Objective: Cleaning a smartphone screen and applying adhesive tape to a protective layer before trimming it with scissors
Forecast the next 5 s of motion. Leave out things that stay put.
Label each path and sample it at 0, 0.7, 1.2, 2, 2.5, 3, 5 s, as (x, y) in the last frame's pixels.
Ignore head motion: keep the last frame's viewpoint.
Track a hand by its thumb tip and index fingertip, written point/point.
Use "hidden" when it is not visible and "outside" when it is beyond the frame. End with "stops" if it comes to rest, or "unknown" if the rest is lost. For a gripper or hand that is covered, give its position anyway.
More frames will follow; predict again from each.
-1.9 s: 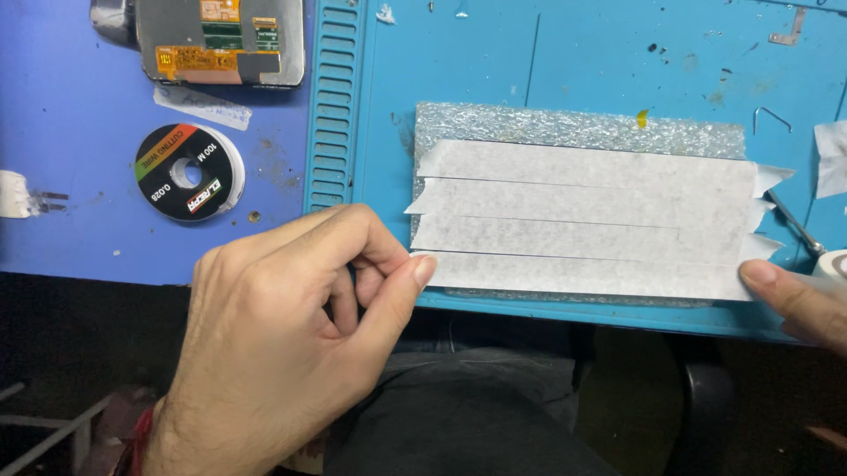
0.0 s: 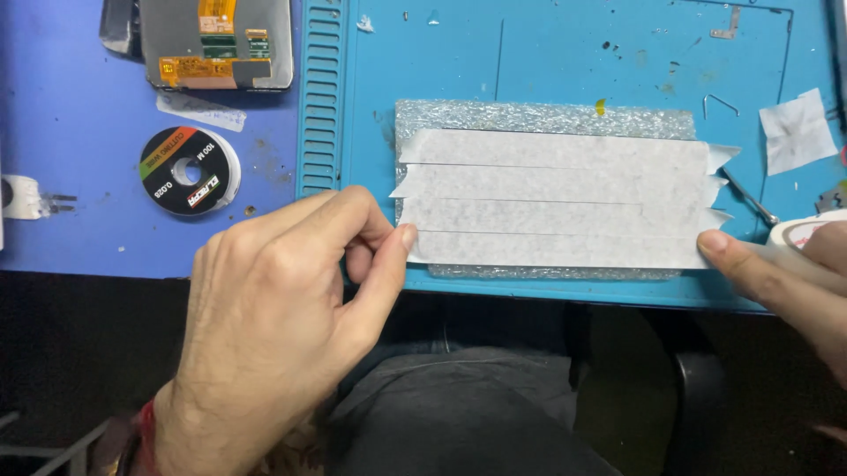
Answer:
phone screen panel covered in white tape strips: (559, 200) (576, 204) stops
roll of white adhesive tape: hidden (798, 229) (830, 229) outside outside outside hidden
left hand: (399, 230)/(366, 266) (480, 387)/(436, 261) (661, 377)/(687, 248) (624, 361)/(664, 247) (827, 264)/(793, 257) (792, 247)/(773, 230) (740, 273)/(767, 147)

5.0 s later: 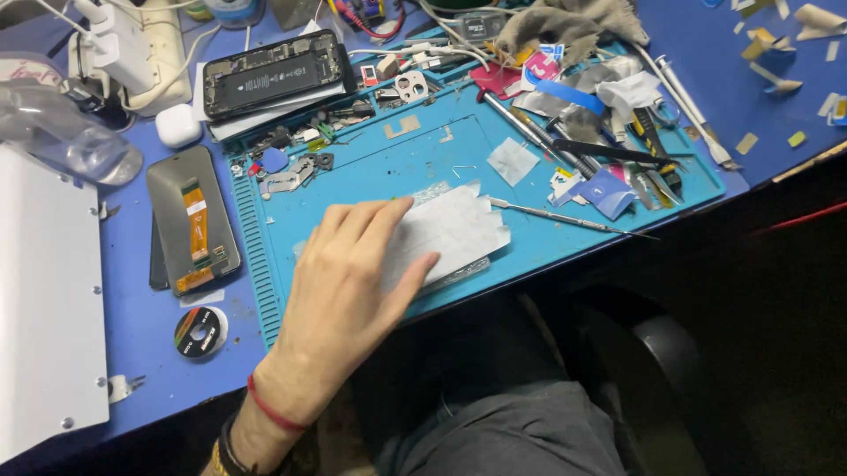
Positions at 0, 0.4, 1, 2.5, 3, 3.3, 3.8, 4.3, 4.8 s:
phone screen panel covered in white tape strips: (430, 241) (434, 242) (330, 269) (310, 285) (350, 288) (360, 276) stops
small silver scissors: hidden hidden hidden hidden (476, 183) (440, 197) (436, 196) stops
left hand: (435, 260)/(408, 206) (465, 294)/(422, 201) (333, 260)/(332, 193) (271, 196)/(322, 179) (336, 206)/(380, 196) (354, 204)/(393, 193) (356, 205)/(394, 192) (359, 206)/(394, 193) (355, 206)/(389, 197)

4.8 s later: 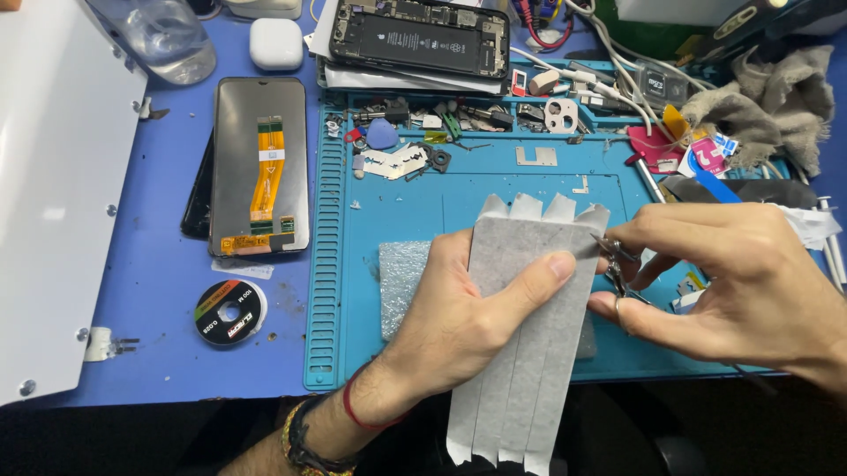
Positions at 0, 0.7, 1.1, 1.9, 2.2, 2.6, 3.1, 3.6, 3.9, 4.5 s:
phone screen panel covered in white tape strips: (523, 337) (523, 344) (527, 350) (525, 354) (523, 355) (521, 357) (522, 358) (523, 359) stops
small silver scissors: (614, 264) (632, 264) (651, 267) (640, 270) (642, 271) (650, 268) (651, 258) (652, 272) stops
left hand: (566, 260)/(586, 255) (573, 266)/(600, 269) (581, 279)/(604, 279) (580, 283)/(602, 275) (581, 282)/(605, 275) (580, 286)/(585, 288) (583, 286)/(592, 288) (586, 289)/(602, 283) (586, 292)/(605, 291) (595, 301)/(606, 295)
right hand: (595, 307)/(608, 255) (624, 321)/(626, 260) (655, 319)/(641, 261) (639, 323)/(630, 254) (642, 317)/(631, 252) (664, 317)/(642, 256) (671, 304)/(644, 248) (660, 324)/(634, 251) stops

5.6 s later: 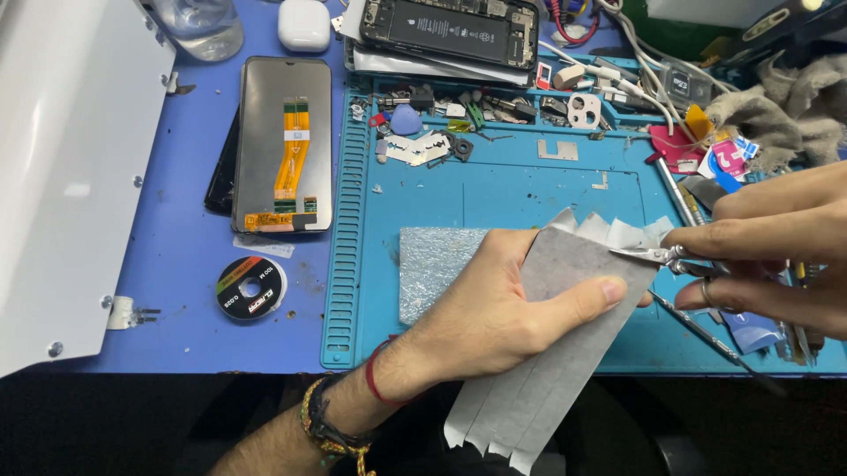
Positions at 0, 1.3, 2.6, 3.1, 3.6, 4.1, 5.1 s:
small silver scissors: (670, 258) (669, 266) (651, 256) (640, 259) (638, 255) (640, 251) (650, 262)
left hand: (616, 284)/(626, 280) (617, 286)/(617, 286) (621, 288)/(628, 281) (622, 288)/(607, 298) (621, 288)/(602, 296) (617, 289)/(596, 301) (622, 296)/(577, 309)
right hand: (687, 308)/(655, 241) (678, 324)/(641, 248) (660, 308)/(654, 255) (645, 313)/(646, 257) (648, 306)/(645, 251) (654, 305)/(638, 249) (657, 319)/(641, 259)

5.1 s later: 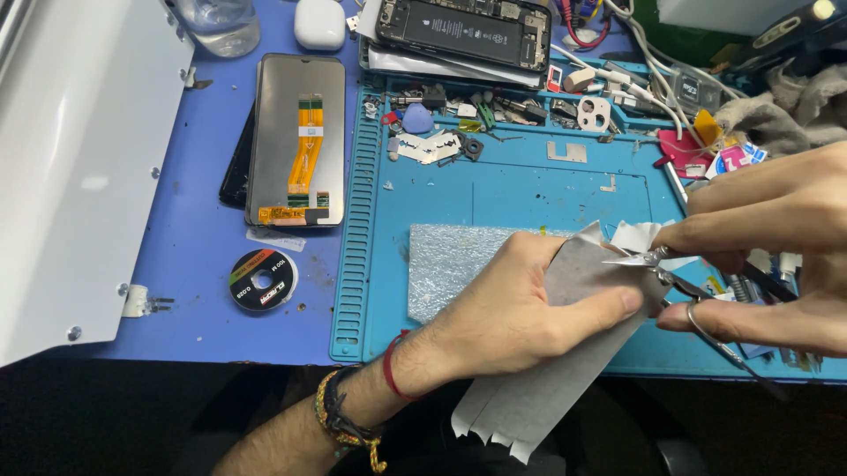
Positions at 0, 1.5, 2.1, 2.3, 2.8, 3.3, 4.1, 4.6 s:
phone screen panel covered in white tape strips: (564, 352) (554, 369) (560, 407) (558, 405) (540, 413) (556, 389) (496, 294) (507, 288)
small silver scissors: (660, 264) (654, 271) (661, 298) (664, 298) (676, 307) (755, 259) (761, 325) (691, 370)
crumpled white tape offcut: hidden (604, 241) (632, 275) (641, 274) (624, 282) (708, 211) (752, 292) (703, 367)
left hand: (634, 296)/(589, 307) (640, 320)/(644, 315) (664, 376)/(660, 367) (673, 381)/(673, 393) (654, 403)/(652, 410) (656, 329)/(663, 319) (599, 313)/(618, 256) (787, 420)/(785, 366)
right hand: (666, 321)/(651, 261) (664, 324)/(644, 270) (676, 359)/(652, 302) (685, 362)/(660, 304) (699, 363)/(674, 313) (753, 311)/(725, 252) (770, 378)/(767, 318) (735, 402)/(724, 371)

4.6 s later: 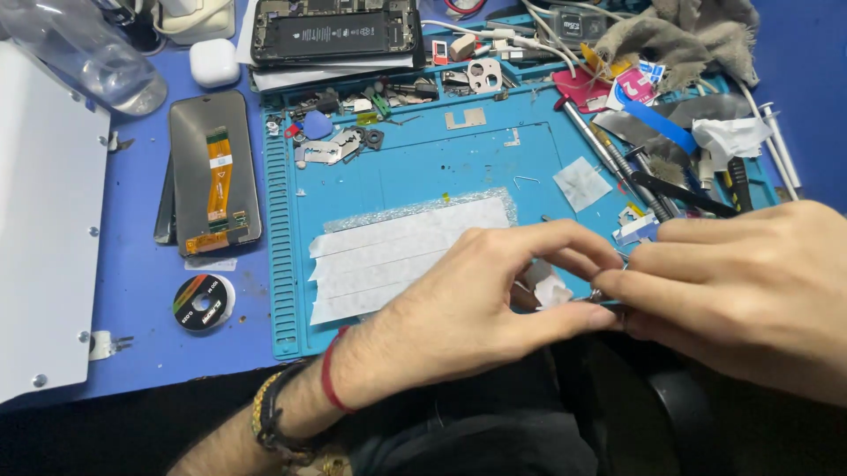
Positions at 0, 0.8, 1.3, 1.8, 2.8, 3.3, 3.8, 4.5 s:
phone screen panel covered in white tape strips: (404, 258) (404, 258) (404, 258) (404, 258) (404, 258) (404, 258) (404, 258) (439, 259)
small silver scissors: (602, 294) (707, 164) (671, 167) stops
left hand: (611, 314)/(623, 266) (467, 385)/(476, 371) (483, 414)/(499, 380) (449, 405)/(458, 382) (486, 429)/(449, 426) (494, 429)/(473, 424) (454, 310)/(437, 230) (425, 295)/(426, 231)
right hand: (616, 313)/(608, 286) (708, 176)/(704, 132) (493, 394)/(464, 394) (451, 413)/(455, 393) (654, 378)/(648, 383) unknown

